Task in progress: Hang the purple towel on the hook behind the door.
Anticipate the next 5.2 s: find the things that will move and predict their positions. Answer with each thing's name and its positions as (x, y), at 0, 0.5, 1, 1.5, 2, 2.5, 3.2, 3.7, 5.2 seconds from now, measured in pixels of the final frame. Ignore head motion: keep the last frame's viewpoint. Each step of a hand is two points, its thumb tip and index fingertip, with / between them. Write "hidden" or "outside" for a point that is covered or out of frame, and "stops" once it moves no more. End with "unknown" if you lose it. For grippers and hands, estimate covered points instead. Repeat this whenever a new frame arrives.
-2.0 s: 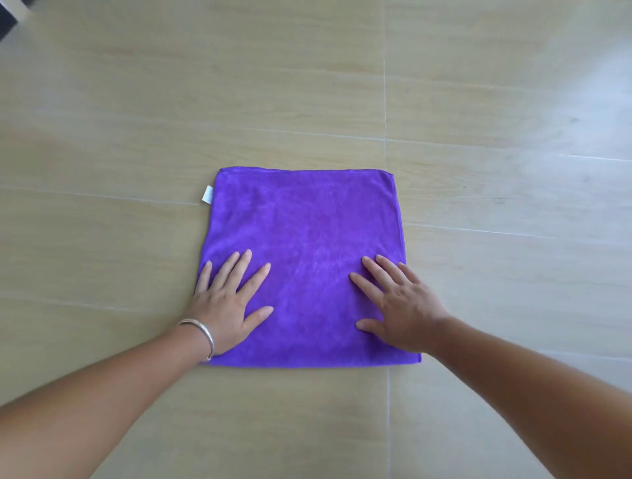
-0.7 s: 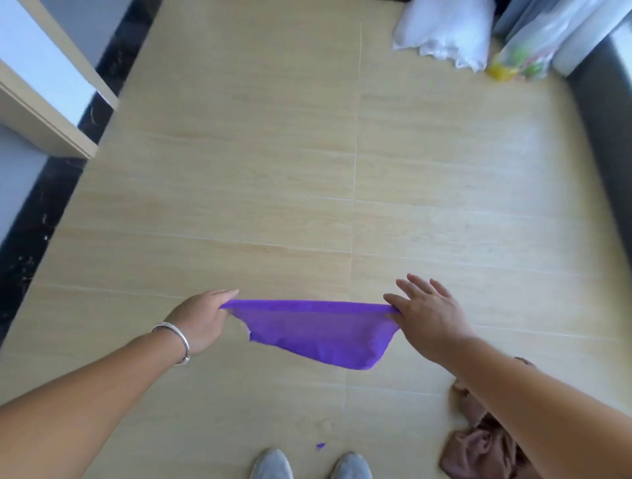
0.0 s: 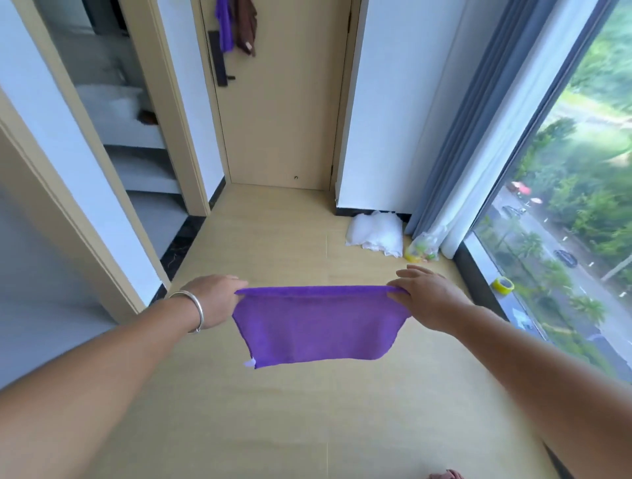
purple towel: (319, 324) (341, 232) (379, 155) (396, 147) (321, 120) (270, 68) (282, 44) (262, 45) (251, 16)
left hand: (236, 291)/(235, 303) (220, 129)/(218, 151) outside/(222, 17) outside outside/(208, 5) outside/(188, 17) outside (208, 4)/(211, 10) outside
right hand: (389, 289)/(385, 286) (457, 142)/(454, 156) outside/(532, 4) outside/(541, 8) outside/(423, 8) (343, 1)/(345, 19) outside/(331, 4) (302, 2)/(304, 14) outside

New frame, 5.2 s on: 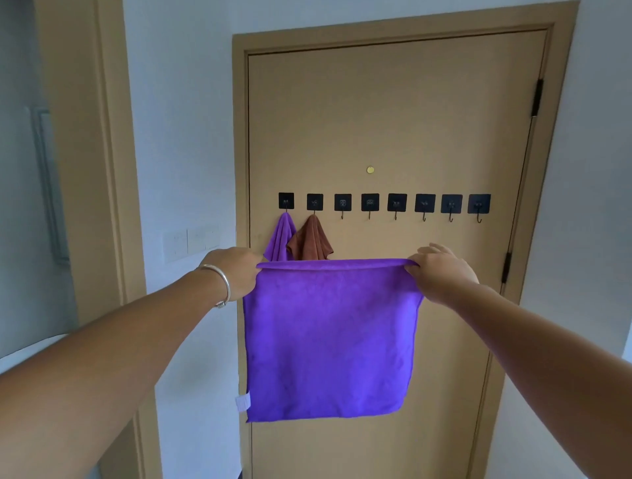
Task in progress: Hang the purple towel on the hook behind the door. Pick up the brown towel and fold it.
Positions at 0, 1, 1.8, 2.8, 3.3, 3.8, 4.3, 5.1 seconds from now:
purple towel: (330, 339) (317, 251) (328, 238) (334, 244) (342, 233) (342, 233) hidden hidden
left hand: (251, 263)/(252, 273) (289, 225)/(294, 226) (305, 211)/(324, 203) (322, 233)/(327, 233) (385, 232)/(391, 224) (457, 245)/(462, 230) (514, 267)/(529, 247) outside
right hand: (409, 258)/(408, 264) (379, 226)/(377, 231) (370, 214)/(361, 207) (360, 251)/(359, 244) (427, 249)/(428, 243) (499, 256)/(506, 248) (563, 288)/(590, 276) unknown

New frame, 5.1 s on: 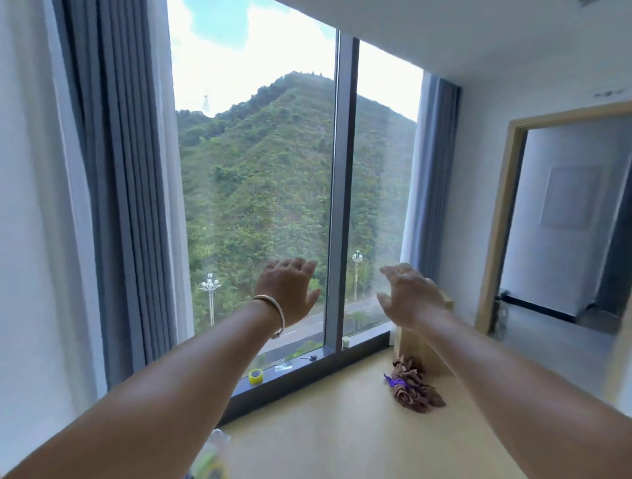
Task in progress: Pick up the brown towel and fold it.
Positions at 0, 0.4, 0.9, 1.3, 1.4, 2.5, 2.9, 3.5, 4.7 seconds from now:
left hand: (321, 286)/(314, 257) (459, 292)/(451, 265) (622, 319)/(614, 291) outside outside outside outside outside (579, 250)/(571, 242)
right hand: (378, 289)/(380, 265) (525, 302)/(527, 285) outside outside outside outside outside outside (602, 250)/(601, 243)

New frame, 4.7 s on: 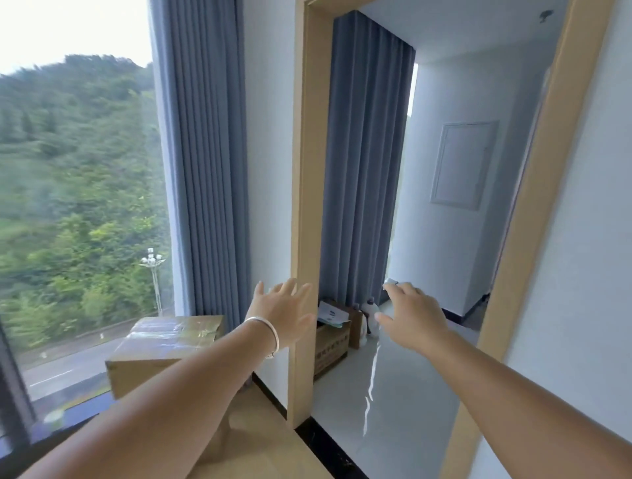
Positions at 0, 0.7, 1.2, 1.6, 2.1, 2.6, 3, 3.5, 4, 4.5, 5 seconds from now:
left hand: (315, 310)/(311, 280) (152, 298)/(145, 277) (79, 346)/(69, 331) (74, 376)/(59, 369) (89, 450)/(75, 449) outside outside outside outside outside outside
right hand: (377, 309)/(385, 284) (194, 297)/(199, 274) (133, 332)/(136, 312) (123, 358)/(121, 346) (133, 422)/(129, 411) outside/(137, 476) outside outside outside outside outside

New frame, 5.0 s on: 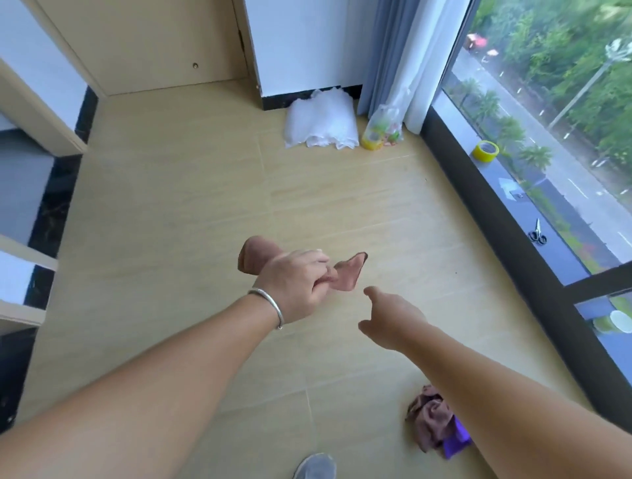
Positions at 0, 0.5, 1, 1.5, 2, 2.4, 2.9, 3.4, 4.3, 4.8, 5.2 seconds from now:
brown towel: (269, 259) (288, 312) (288, 312) (288, 312) (287, 312) (284, 338) (276, 431) (263, 419) (246, 332) (269, 406) (278, 411)
left hand: (323, 280)/(322, 280) (286, 430)/(282, 415) (268, 407)/(270, 388) (278, 367)/(282, 343) (276, 348)/(281, 343) (249, 393)/(253, 393) outside (172, 402)/(189, 396) (150, 387)/(179, 348) outside/(228, 469) (230, 463)/(232, 464)
right hand: (367, 317)/(368, 292) (374, 417)/(366, 393) (344, 407)/(338, 385) (338, 381)/(329, 356) (333, 363)/(331, 354) (335, 388)/(329, 385) outside (316, 356)/(315, 358) (305, 344)/(316, 345) (329, 452)/(337, 449) (327, 414)/(330, 417)

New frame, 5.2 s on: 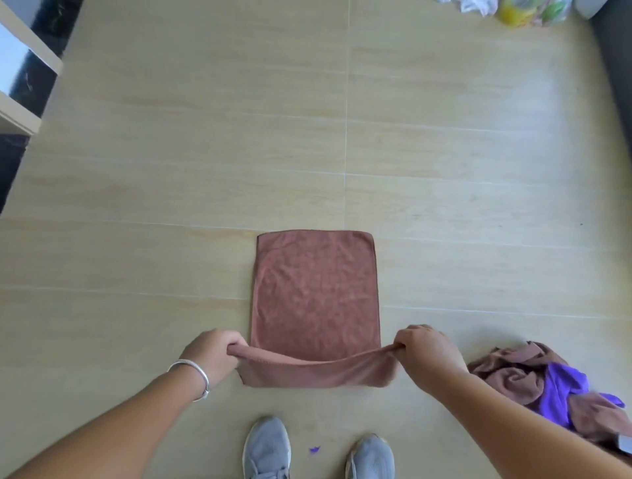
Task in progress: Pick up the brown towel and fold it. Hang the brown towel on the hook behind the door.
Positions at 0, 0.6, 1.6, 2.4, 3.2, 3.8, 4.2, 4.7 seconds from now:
brown towel: (316, 316) (316, 299) (316, 281) (324, 282) hidden hidden hidden hidden
left hand: (240, 360)/(243, 362) (272, 257)/(270, 240) (273, 343)/(279, 306) (247, 277)/(262, 252) unknown
right hand: (391, 342)/(391, 345) (360, 257)/(355, 245) (348, 352)/(344, 318) (406, 278)/(400, 270) unknown

